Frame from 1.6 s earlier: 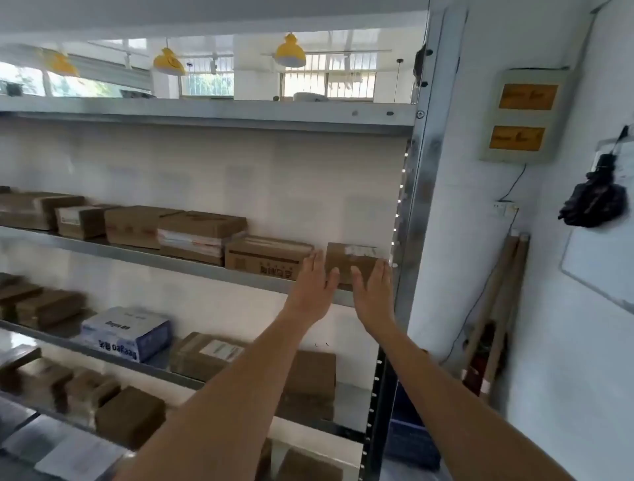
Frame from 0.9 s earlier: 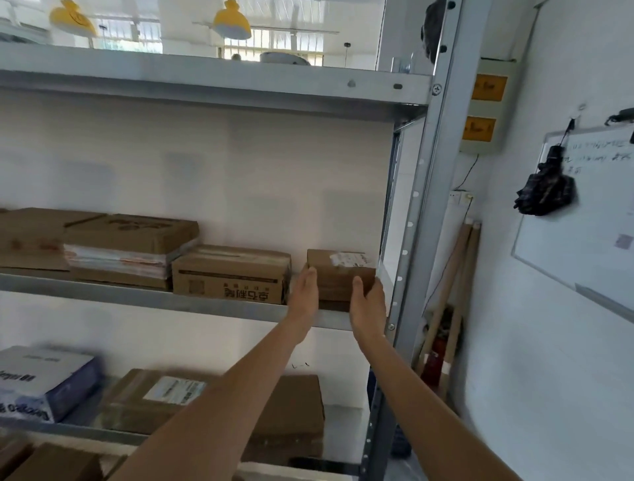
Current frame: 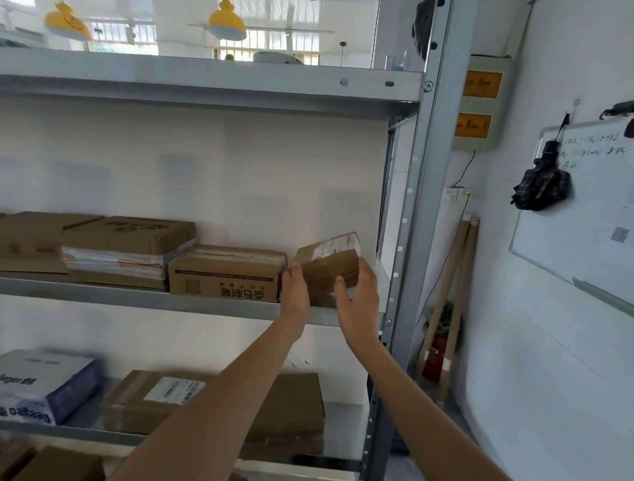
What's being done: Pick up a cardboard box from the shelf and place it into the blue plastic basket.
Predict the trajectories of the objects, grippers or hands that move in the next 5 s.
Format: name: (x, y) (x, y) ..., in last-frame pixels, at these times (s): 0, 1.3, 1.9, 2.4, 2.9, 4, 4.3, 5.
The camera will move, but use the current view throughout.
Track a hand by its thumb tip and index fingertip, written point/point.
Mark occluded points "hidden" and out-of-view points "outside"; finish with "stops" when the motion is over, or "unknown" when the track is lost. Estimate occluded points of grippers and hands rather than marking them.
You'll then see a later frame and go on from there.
small brown box with white label: (329, 264) (343, 275) stops
cardboard box with blue tape: (227, 274) (229, 274) (223, 269) (226, 250) (225, 254) (226, 269) (209, 268) (209, 268)
left hand: (296, 262)/(292, 262) (175, 276)/(167, 261) (164, 271)/(169, 252) (161, 245)/(170, 228) (171, 242)/(183, 238) (182, 257)/(187, 252) (98, 236)/(107, 241) (75, 249)/(77, 236)
right hand: (339, 277)/(360, 255) (261, 296)/(278, 276) (249, 263)/(259, 263) (276, 245)/(283, 235) (276, 241)/(272, 244) (282, 258)/(292, 253) (198, 229)/(209, 211) (148, 256)/(173, 243)

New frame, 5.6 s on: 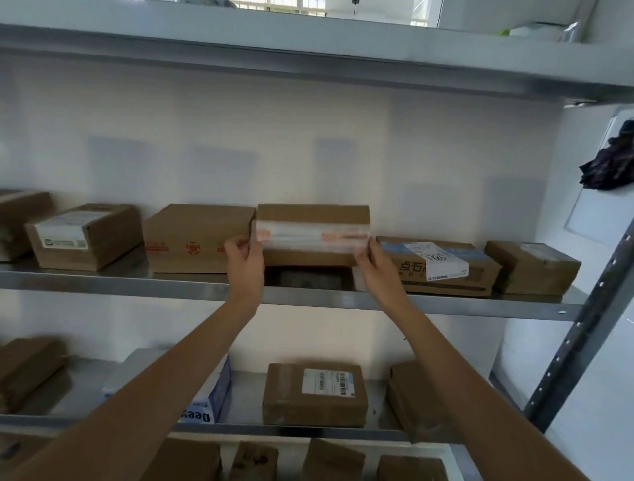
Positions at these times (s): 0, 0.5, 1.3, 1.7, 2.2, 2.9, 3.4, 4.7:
white-taped cardboard box with handwritten note: (312, 235) (312, 222) (326, 200) (329, 212) (347, 239) outside outside outside
left hand: (258, 240)/(254, 237) (251, 216)/(260, 198) (287, 225)/(261, 216) (274, 210)/(272, 194) (299, 241)/(299, 220) outside outside outside
right hand: (358, 245)/(353, 237) (377, 210)/(375, 199) (367, 191)/(409, 182) (359, 215)/(366, 210) (387, 243)/(391, 233) outside unknown

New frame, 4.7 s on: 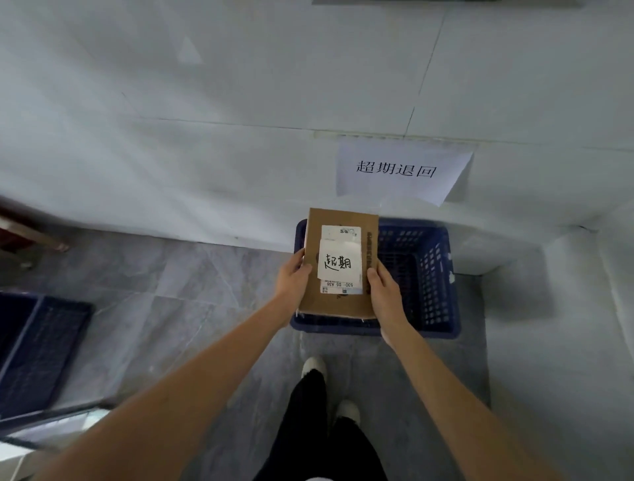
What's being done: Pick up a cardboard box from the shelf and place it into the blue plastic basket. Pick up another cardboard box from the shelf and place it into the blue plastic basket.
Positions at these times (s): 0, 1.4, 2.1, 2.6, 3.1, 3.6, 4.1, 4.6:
white-taped cardboard box with handwritten note: (340, 263) (328, 266) (325, 267) (325, 267) hidden hidden hidden hidden
left hand: (308, 263)/(312, 249) (315, 270)/(308, 259) (305, 216)/(295, 200) (104, 172)/(46, 143) unknown
right hand: (371, 267)/(367, 253) (341, 262)/(333, 269) (315, 211)/(320, 201) (116, 138)/(100, 87) unknown

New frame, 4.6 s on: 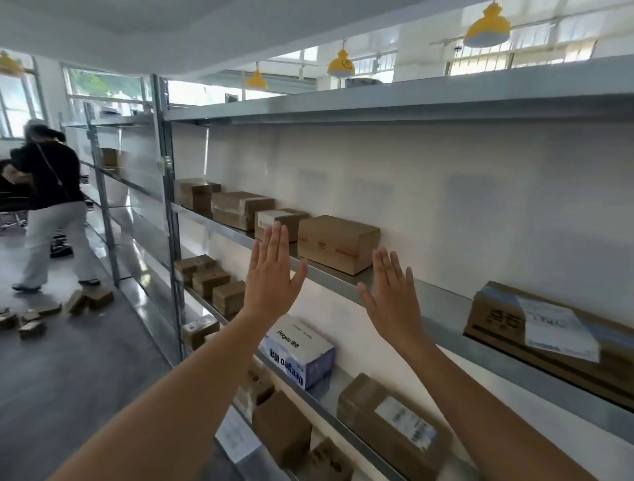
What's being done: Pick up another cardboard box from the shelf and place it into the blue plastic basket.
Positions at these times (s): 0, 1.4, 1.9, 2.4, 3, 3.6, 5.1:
cardboard box with red print: (338, 243) (347, 230) (346, 249) (353, 248) stops
small narrow box with wraparound label: (278, 222) (278, 222) (278, 222) (278, 222) (278, 222) (278, 216) (311, 238)
left hand: (306, 259)/(282, 226) (304, 205)/(315, 202) (316, 217)/(322, 226) (295, 207)/(303, 206) (255, 204)/(268, 215) (247, 206)/(257, 201) (216, 188)/(216, 177)
right hand: (362, 281)/(378, 250) (349, 224)/(366, 214) (347, 228)/(356, 242) (350, 222)/(375, 223) (277, 214)/(291, 217) (261, 219)/(272, 211) (235, 200)/(253, 188)

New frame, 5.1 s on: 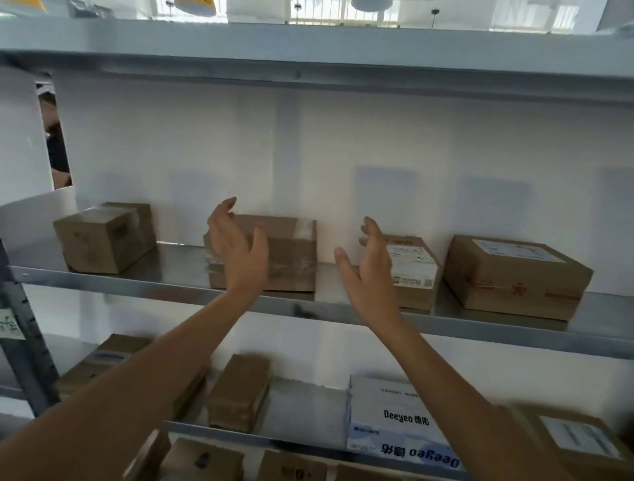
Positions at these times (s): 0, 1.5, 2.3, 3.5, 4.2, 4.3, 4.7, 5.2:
small cardboard box with bold handwritten note: (106, 237) (106, 237) (106, 237) (137, 210) (141, 218) (159, 200) (149, 195) (176, 193)
left hand: (256, 228)/(238, 202) (212, 222)/(226, 228) (127, 212)/(143, 207) (46, 200)/(70, 199) (42, 176)/(72, 166) (31, 168)/(54, 168) (51, 185)/(78, 181) (77, 180)/(103, 173)
right hand: (339, 249)/(363, 219) (292, 234)/(308, 223) (276, 217)/(320, 201) (105, 190)/(99, 194) (100, 206)/(131, 210) (111, 200)/(141, 206) (107, 196)/(138, 192) (136, 195)/(161, 190)

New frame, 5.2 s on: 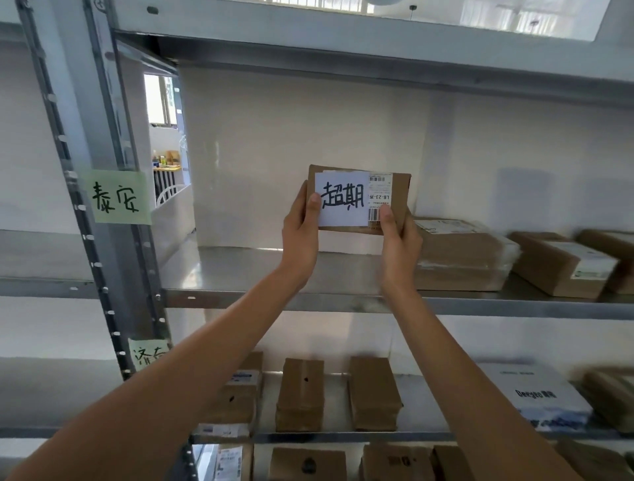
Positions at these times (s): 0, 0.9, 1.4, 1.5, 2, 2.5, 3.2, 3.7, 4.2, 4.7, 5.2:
small cardboard box with bold handwritten note: (358, 200) outside outside outside outside outside outside outside outside outside outside
left hand: (317, 192)/(323, 183) outside outside outside outside outside outside outside outside outside outside
right hand: (381, 207)/(386, 200) outside outside outside outside outside unknown

